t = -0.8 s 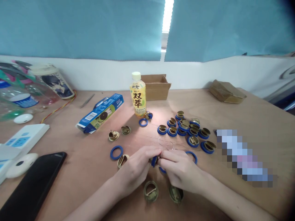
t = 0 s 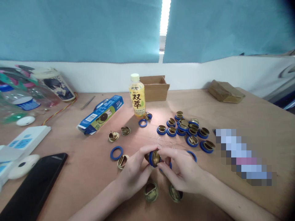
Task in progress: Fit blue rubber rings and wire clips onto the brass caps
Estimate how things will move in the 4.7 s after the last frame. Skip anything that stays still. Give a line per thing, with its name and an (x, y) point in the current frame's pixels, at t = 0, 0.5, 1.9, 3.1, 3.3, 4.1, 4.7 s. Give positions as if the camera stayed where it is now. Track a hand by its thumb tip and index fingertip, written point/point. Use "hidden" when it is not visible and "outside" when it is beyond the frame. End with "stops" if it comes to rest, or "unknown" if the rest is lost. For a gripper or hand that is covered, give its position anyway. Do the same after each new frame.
brass cap with blue ring fitted: (153, 158) (155, 161) (156, 162) (155, 161) (155, 162) (153, 158) (149, 151)
left hand: (151, 161)/(157, 148) (154, 162)/(159, 150) (158, 168)/(161, 151) (160, 169)/(160, 151) (161, 170)/(160, 152) (157, 164)/(154, 154) (151, 154)/(150, 149)
right hand: (162, 165)/(156, 156) (159, 158)/(164, 162) (160, 159)/(167, 164) (158, 156)/(167, 164) (158, 154)/(166, 164) (159, 148)/(168, 163) (158, 153)/(161, 158)

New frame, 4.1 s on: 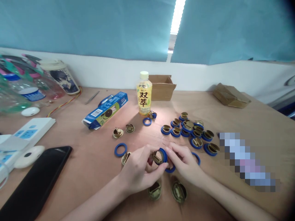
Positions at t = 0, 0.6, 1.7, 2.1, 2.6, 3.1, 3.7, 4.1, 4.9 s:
brass cap with blue ring fitted: (159, 157) (154, 149) (159, 133) stops
blue rubber ring: (170, 167) (170, 167) (170, 167) (170, 167) (170, 167) (170, 167) (170, 167) (169, 165) (165, 160)
left hand: (163, 163)/(160, 153) (157, 153)/(156, 147) (157, 158)/(165, 151) (158, 158)/(164, 151) (159, 159)/(163, 153) (159, 159)/(163, 152) (162, 162)/(167, 155) (168, 174)/(169, 169) (167, 169)/(167, 165)
right hand: (165, 147)/(174, 163) (164, 152)/(166, 157) (174, 143)/(174, 147) (177, 142)/(176, 143) (170, 148)/(175, 146) (168, 148)/(172, 149) (168, 146)/(171, 149) (169, 147)/(171, 150) (169, 148)/(172, 152)

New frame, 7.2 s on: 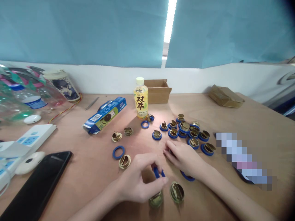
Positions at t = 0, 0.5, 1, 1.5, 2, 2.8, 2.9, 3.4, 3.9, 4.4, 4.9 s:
blue rubber ring: (159, 174) (163, 188) (163, 190) (163, 192) (161, 194) (160, 164) (158, 161) (157, 168) (158, 166) stops
brass cap: (156, 198) (156, 198) (156, 198) (153, 192) (153, 194) (154, 180) (154, 178) (154, 171) (158, 168) hidden hidden
left hand: (164, 179)/(160, 178) (165, 198)/(158, 195) (165, 201)/(160, 199) (166, 206)/(163, 198) (166, 210)/(165, 196) (163, 172)/(161, 171) (163, 169)/(159, 167) (159, 169)/(160, 168) (164, 170)/(161, 170) (168, 175)/(159, 172) (169, 178)/(157, 171)

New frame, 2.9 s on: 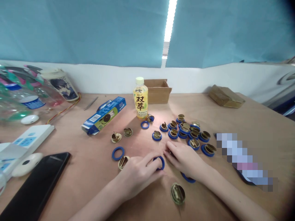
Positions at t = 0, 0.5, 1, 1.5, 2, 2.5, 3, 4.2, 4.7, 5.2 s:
blue rubber ring: (159, 163) (157, 170) (159, 168) (159, 168) (159, 167) (160, 168) (157, 165) (158, 159) (157, 157) (156, 156)
brass cap: (155, 181) (155, 173) (158, 170) hidden hidden hidden (152, 177) (160, 160) (158, 158) (157, 156)
left hand: (163, 171)/(160, 169) (159, 170)/(160, 169) (164, 172)/(162, 172) (168, 177)/(159, 174) (169, 180)/(158, 173) (170, 181)/(160, 172) (158, 180)/(160, 169) (156, 161)/(161, 158) (155, 163)/(158, 155) (154, 162)/(157, 152)
right hand: (167, 151)/(170, 155) (166, 151)/(170, 155) (166, 151)/(170, 155) (166, 151)/(169, 155) (167, 151)/(170, 155) (166, 151)/(169, 155) (166, 152)/(169, 155) (167, 155)/(164, 153) (165, 156)/(164, 159) (163, 162)/(158, 160)

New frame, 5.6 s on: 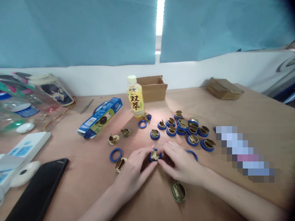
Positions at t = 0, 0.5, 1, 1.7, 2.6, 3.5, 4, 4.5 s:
brass cap: (155, 156) (156, 158) (157, 160) (158, 161) stops
right hand: (160, 161)/(160, 159) (159, 161)/(165, 163) (158, 164)/(163, 164) (162, 158)/(157, 159) (163, 158)/(158, 157) (162, 156)/(153, 153) (163, 157)/(154, 155) (162, 157)/(156, 156)

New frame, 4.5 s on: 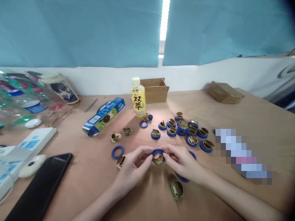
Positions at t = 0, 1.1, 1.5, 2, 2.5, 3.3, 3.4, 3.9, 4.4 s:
blue rubber ring: (158, 156) (156, 155) (157, 155) (156, 156) (157, 154) (158, 153) (158, 152) (152, 156) (152, 156)
brass cap: (159, 159) (157, 157) (159, 158) (158, 160) (157, 156) (159, 158) (158, 157) (154, 157) (154, 155)
left hand: (152, 157)/(156, 153) (156, 164)/(156, 151) (156, 165)/(157, 151) (155, 165)/(156, 152) (156, 159)/(157, 149) (154, 157)/(158, 157) (152, 156)/(156, 154) (157, 162)/(157, 150) (157, 161)/(156, 149)
right hand: (162, 155)/(156, 154) (163, 158)/(155, 153) (163, 158)/(156, 152) (163, 158)/(155, 153) (163, 155)/(156, 150) (165, 153)/(158, 151) (165, 154)/(158, 150) (160, 164)/(157, 162) (164, 162)/(170, 158)

